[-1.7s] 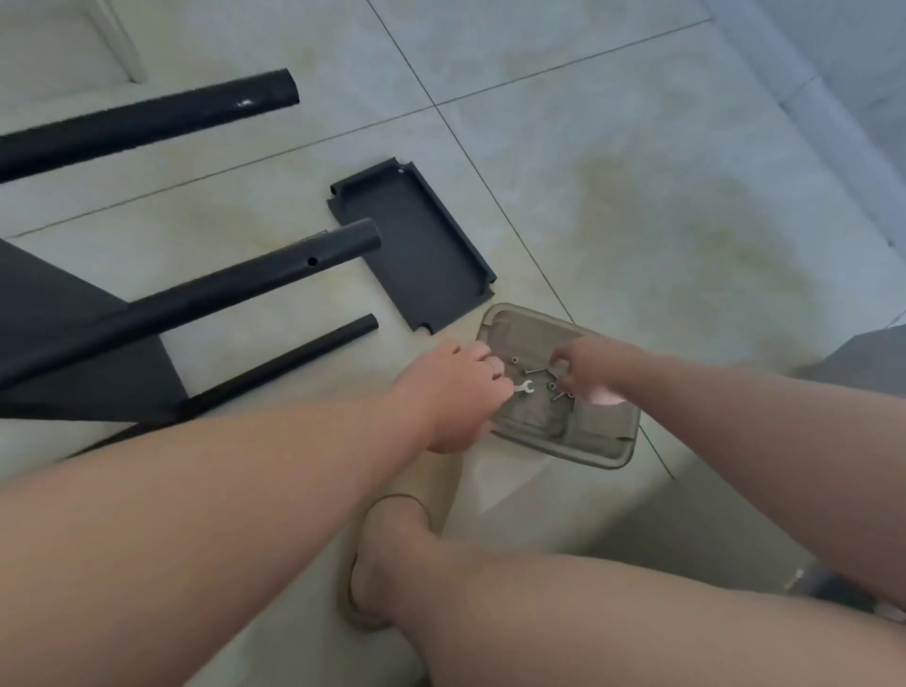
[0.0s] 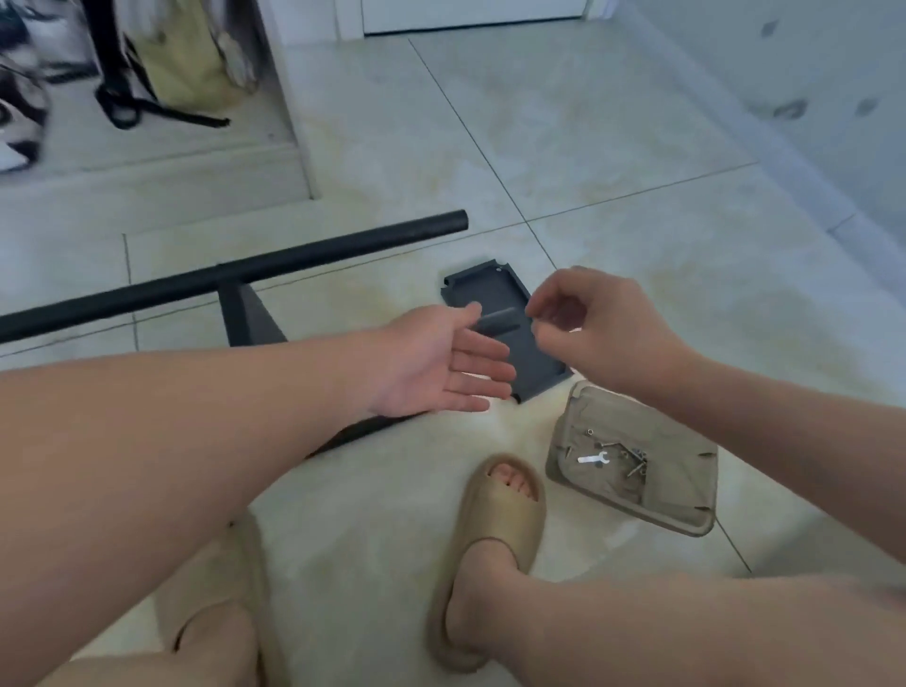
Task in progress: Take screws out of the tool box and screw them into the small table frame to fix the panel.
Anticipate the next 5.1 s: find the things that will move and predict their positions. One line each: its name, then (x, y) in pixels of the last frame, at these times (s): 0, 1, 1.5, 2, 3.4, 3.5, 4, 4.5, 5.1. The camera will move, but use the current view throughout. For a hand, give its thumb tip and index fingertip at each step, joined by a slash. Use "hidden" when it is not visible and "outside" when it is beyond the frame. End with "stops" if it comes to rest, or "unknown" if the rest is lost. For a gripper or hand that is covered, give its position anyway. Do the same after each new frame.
black metal table frame: (248, 305) (233, 361) (245, 355) (239, 351) stops
left hand: (476, 312)/(504, 362) (198, 330)/(220, 331) (230, 388)/(264, 386) (235, 391)/(265, 389) (251, 382)/(251, 391) (252, 380)/(253, 388) (249, 385)/(258, 374) (254, 389)/(258, 391) (265, 377)/(262, 392)
right hand: (542, 330)/(530, 322) (245, 417)/(284, 400) (243, 413)/(247, 306) (234, 410)/(230, 278) (237, 406)/(211, 287) stops

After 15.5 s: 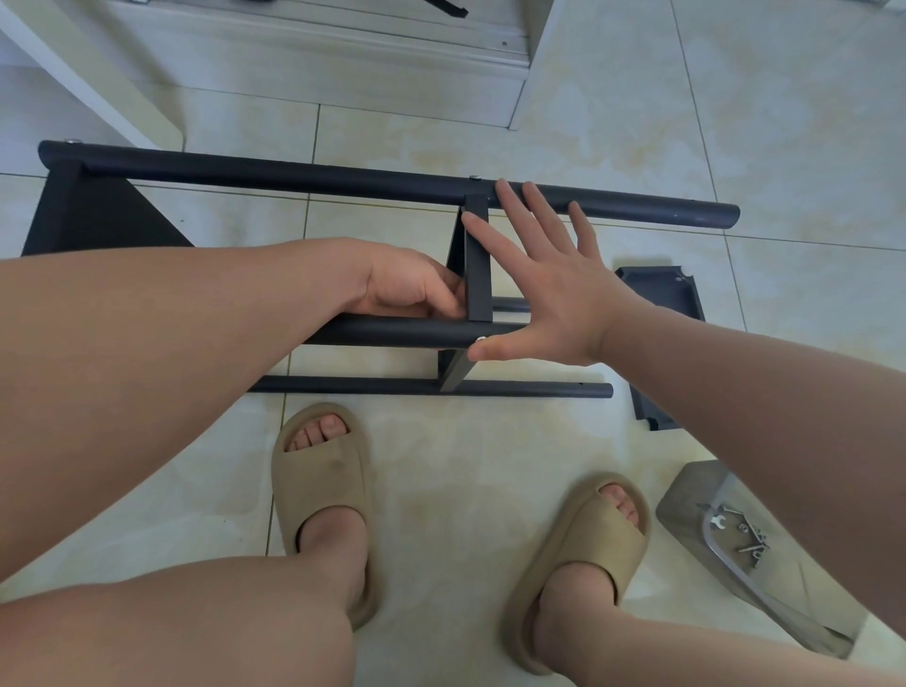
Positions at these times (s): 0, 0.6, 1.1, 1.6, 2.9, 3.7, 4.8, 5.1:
left hand: (455, 329)/(474, 330) (471, 325)/(471, 340) (465, 325)/(475, 336) (469, 320)/(476, 334) (465, 326)/(472, 339) (471, 317)/(473, 329) stops

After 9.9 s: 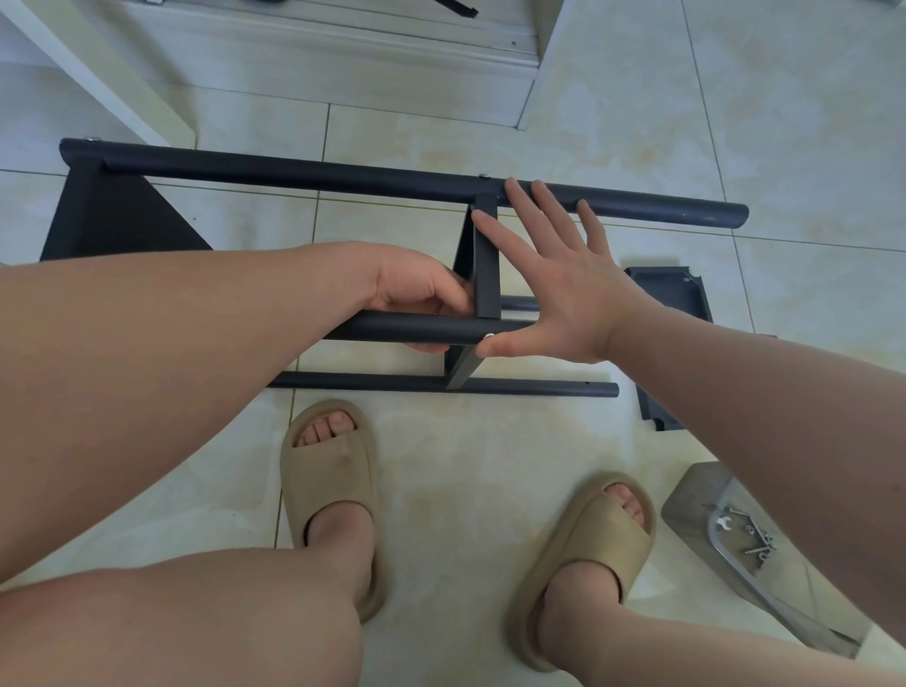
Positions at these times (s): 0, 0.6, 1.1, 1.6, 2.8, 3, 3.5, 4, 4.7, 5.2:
black metal table frame: (473, 276) (472, 277) (473, 276) (473, 276) (473, 277) (473, 277) (470, 282) (454, 318) (454, 290) (452, 280)
left hand: (472, 329)/(482, 326) (472, 320)/(479, 328) (477, 321)/(479, 332) (472, 328)/(479, 329) (480, 319)/(483, 329) (474, 323)/(478, 328) (455, 319)/(449, 341) (432, 292)/(417, 279) (427, 168)/(418, 164) (435, 204)/(423, 174)
right hand: (473, 343)/(479, 210) (473, 342)/(480, 208) (471, 342)/(478, 208) (472, 343)/(479, 209) (471, 343)/(478, 209) (472, 343)/(479, 209) (471, 345)/(483, 216) (575, 300)/(550, 273) (518, 205)/(536, 152) (510, 232)/(527, 192)

